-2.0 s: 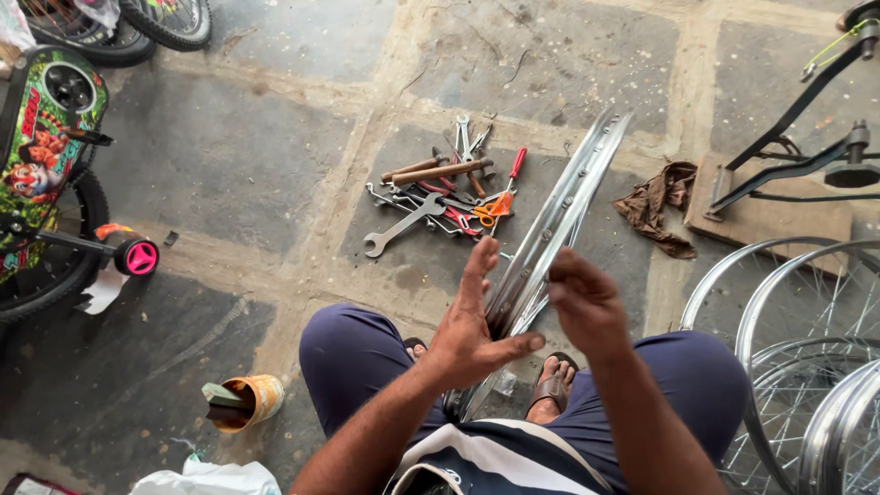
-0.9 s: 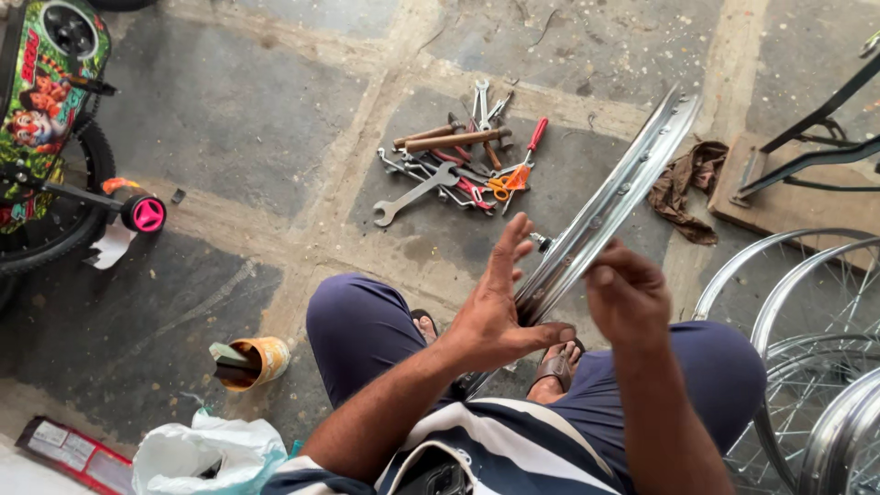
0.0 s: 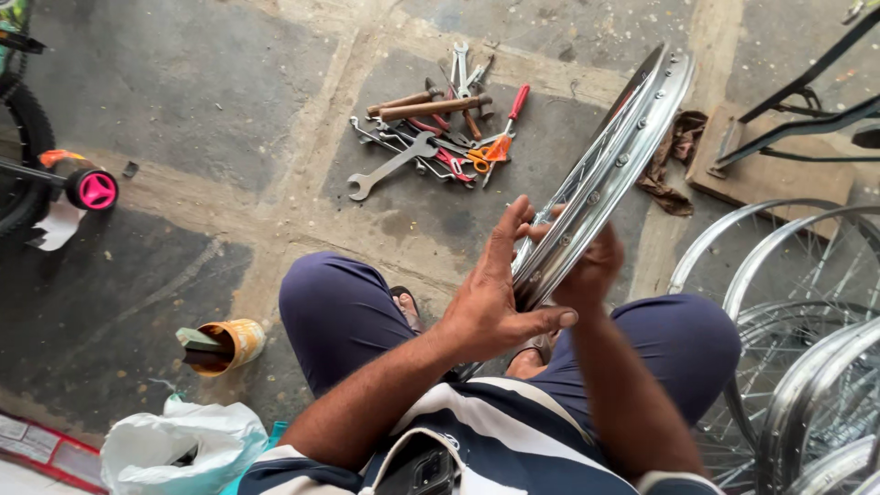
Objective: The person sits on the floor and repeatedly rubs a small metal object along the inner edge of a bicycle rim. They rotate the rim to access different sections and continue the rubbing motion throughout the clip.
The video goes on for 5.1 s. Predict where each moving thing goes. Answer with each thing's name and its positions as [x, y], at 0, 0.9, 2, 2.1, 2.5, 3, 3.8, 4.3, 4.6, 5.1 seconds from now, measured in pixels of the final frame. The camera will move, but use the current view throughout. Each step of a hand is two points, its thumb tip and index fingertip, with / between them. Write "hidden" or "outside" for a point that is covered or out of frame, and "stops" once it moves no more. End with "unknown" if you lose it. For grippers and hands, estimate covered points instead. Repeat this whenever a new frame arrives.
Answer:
small metal spoke key: hidden hidden hidden hidden [541, 245] [567, 256] hidden hidden hidden hidden
left hand: [570, 324]/[512, 196] [556, 317]/[499, 193] [557, 319]/[504, 197] [555, 325]/[503, 201] [553, 318]/[506, 200] [555, 317]/[520, 205] [555, 313]/[520, 196] [556, 317]/[502, 197] [563, 323]/[509, 196] [569, 326]/[518, 200]
right hand: [567, 227]/[577, 201] [545, 257]/[537, 222] [535, 246]/[555, 242] [538, 266]/[554, 240] [521, 237]/[525, 221] [536, 257]/[556, 241] [543, 230]/[553, 212] [534, 240]/[558, 231] [582, 238]/[584, 224] [539, 261]/[533, 234]

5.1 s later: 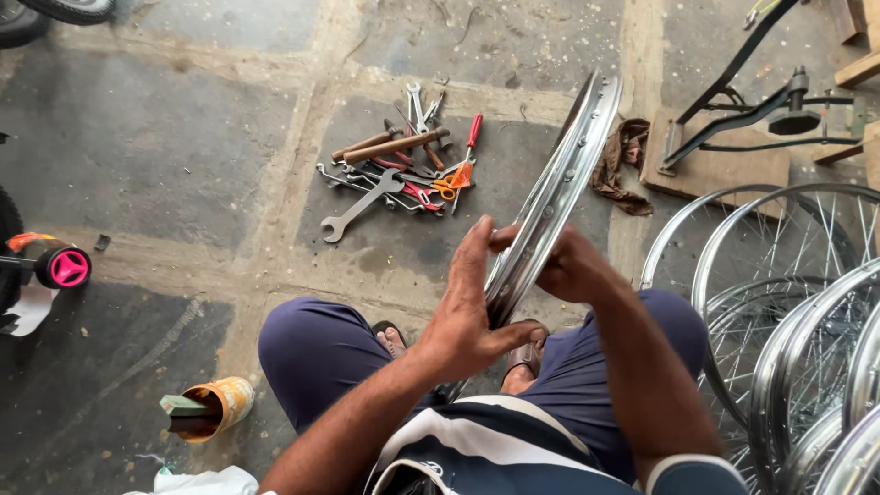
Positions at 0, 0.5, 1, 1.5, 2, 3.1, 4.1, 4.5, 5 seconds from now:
chrome spoked bicycle wheel rim: [550, 206] [548, 185] [549, 197] [546, 200] [548, 196] [561, 206] [557, 206] [554, 193] [552, 209]
left hand: [540, 337]/[476, 223] [536, 328]/[476, 216] [538, 336]/[477, 220] [533, 336]/[479, 226] [530, 337]/[474, 223] [531, 319]/[499, 224] [546, 328]/[483, 222] [550, 333]/[487, 222] [545, 334]/[480, 225]
right hand: [505, 278]/[495, 253] [534, 267]/[514, 242] [561, 259]/[562, 225] [500, 275]/[489, 247] [535, 279]/[510, 252] [549, 255]/[544, 244] [522, 242]/[533, 227] [535, 248]/[557, 256] [501, 271]/[498, 257]

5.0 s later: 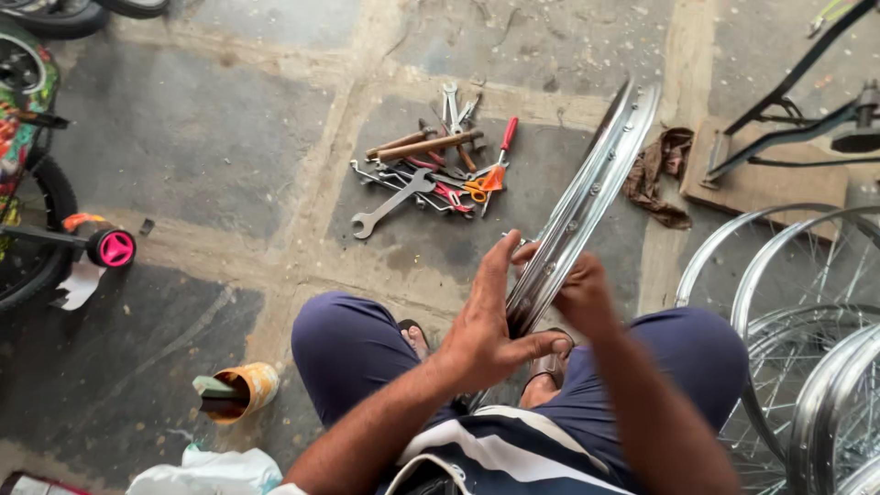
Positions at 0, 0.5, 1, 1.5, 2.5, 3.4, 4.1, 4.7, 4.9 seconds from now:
chrome spoked bicycle wheel rim: [577, 217] [573, 212] [579, 209] [567, 211] [570, 215] [575, 207] [582, 210] [565, 201] [575, 205]
left hand: [563, 344]/[502, 230] [560, 342]/[502, 231] [566, 343]/[507, 234] [561, 341]/[501, 236] [562, 350]/[506, 235] [559, 346]/[507, 231] [564, 352]/[519, 236] [558, 339]/[501, 228] [555, 345]/[503, 231]
right hand: [523, 277]/[520, 262] [567, 278]/[563, 265] [532, 292]/[519, 262] [544, 272]/[539, 245] [527, 259]/[528, 231] [580, 270]/[572, 239] [536, 270]/[546, 244] [528, 246]/[554, 267] [541, 287]/[552, 253]

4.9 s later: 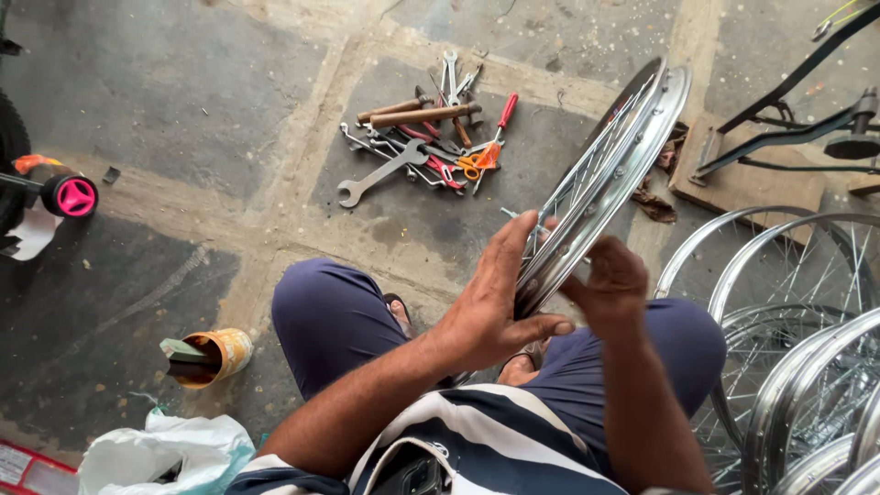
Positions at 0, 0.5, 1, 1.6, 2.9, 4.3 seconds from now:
chrome spoked bicycle wheel rim: [600, 193] [594, 194] [606, 194] [602, 195] [595, 197] [591, 212]
small metal spoke key: [582, 269] [581, 268] [581, 269] [580, 269] hidden [604, 253]
left hand: [564, 334]/[522, 214] [563, 331]/[523, 214] [565, 337]/[529, 217] [564, 335]/[524, 216] [562, 333]/[521, 219] [534, 345]/[539, 256]
right hand: [552, 275]/[566, 241] [567, 247]/[589, 231] [543, 249]/[541, 227] [549, 260]/[571, 249] [546, 277]/[551, 239] [603, 260]/[615, 243]

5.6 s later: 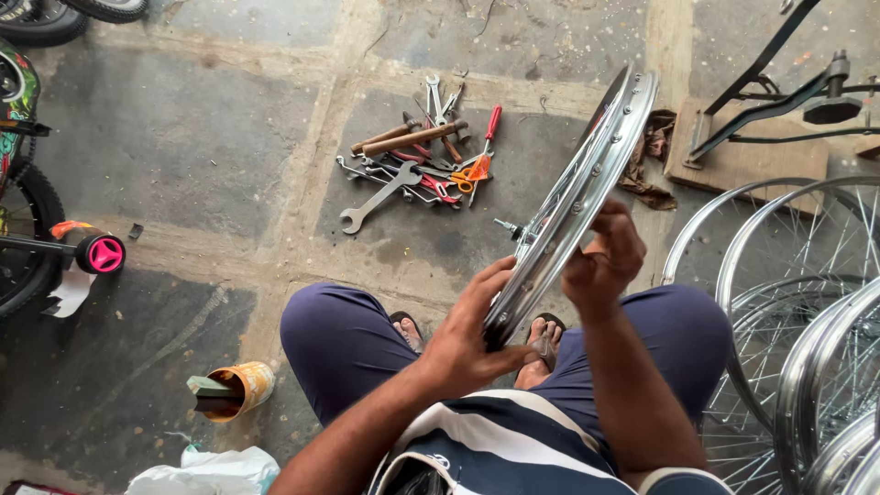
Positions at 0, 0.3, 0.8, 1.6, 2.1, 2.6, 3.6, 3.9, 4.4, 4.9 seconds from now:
chrome spoked bicycle wheel rim: [572, 209] [590, 183] [561, 194] [554, 201] [541, 203] [546, 206] [563, 207] [564, 217] [569, 233] [574, 228]
small metal spoke key: [587, 241] [635, 202] [560, 242] hidden hidden hidden [559, 259] hidden hidden hidden
left hand: [524, 360]/[513, 278] [501, 322]/[510, 252] [539, 293]/[512, 207] [546, 307]/[484, 206] [535, 306]/[474, 210] [541, 315]/[474, 215] [553, 328]/[484, 219] [555, 333]/[491, 227] [563, 337]/[507, 235] [556, 334]/[524, 236]
right hand: [565, 237]/[575, 221] [613, 222]/[638, 211] [549, 257]/[568, 237] [523, 256]/[528, 219] [532, 251]/[529, 212] [532, 258]/[518, 223] [528, 241]/[551, 244] [550, 266]/[555, 238] [542, 263]/[549, 225] [571, 264]/[545, 236]

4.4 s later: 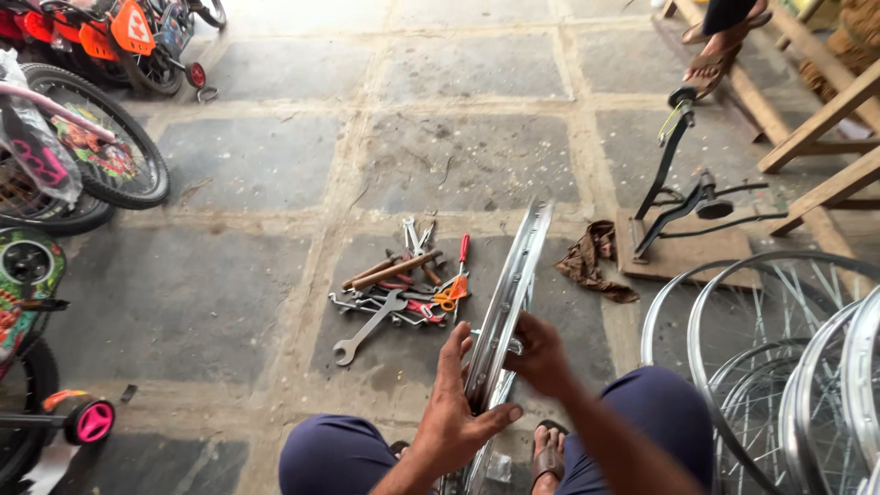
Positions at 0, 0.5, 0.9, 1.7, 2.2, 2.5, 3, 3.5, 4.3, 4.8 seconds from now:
chrome spoked bicycle wheel rim: [506, 316] [508, 311] [498, 290] [491, 292] [495, 296] [492, 285] [487, 286] [479, 294] [479, 291] [482, 303]
left hand: [518, 410]/[458, 327] [513, 409]/[470, 324] [509, 407]/[463, 315] [505, 399]/[442, 307] [502, 404]/[441, 309] [495, 406]/[444, 316] [493, 403]/[440, 315] [471, 440]/[432, 353] [489, 398]/[439, 315] [508, 407]/[457, 316]
right hand: [496, 349]/[496, 314] [520, 345]/[493, 324] [475, 356]/[463, 342] [478, 335]/[489, 316] [482, 324]/[500, 304] [467, 325]/[471, 301] [502, 346]/[489, 338] [484, 343]/[494, 316] [495, 336]/[481, 321] [512, 339]/[512, 318]

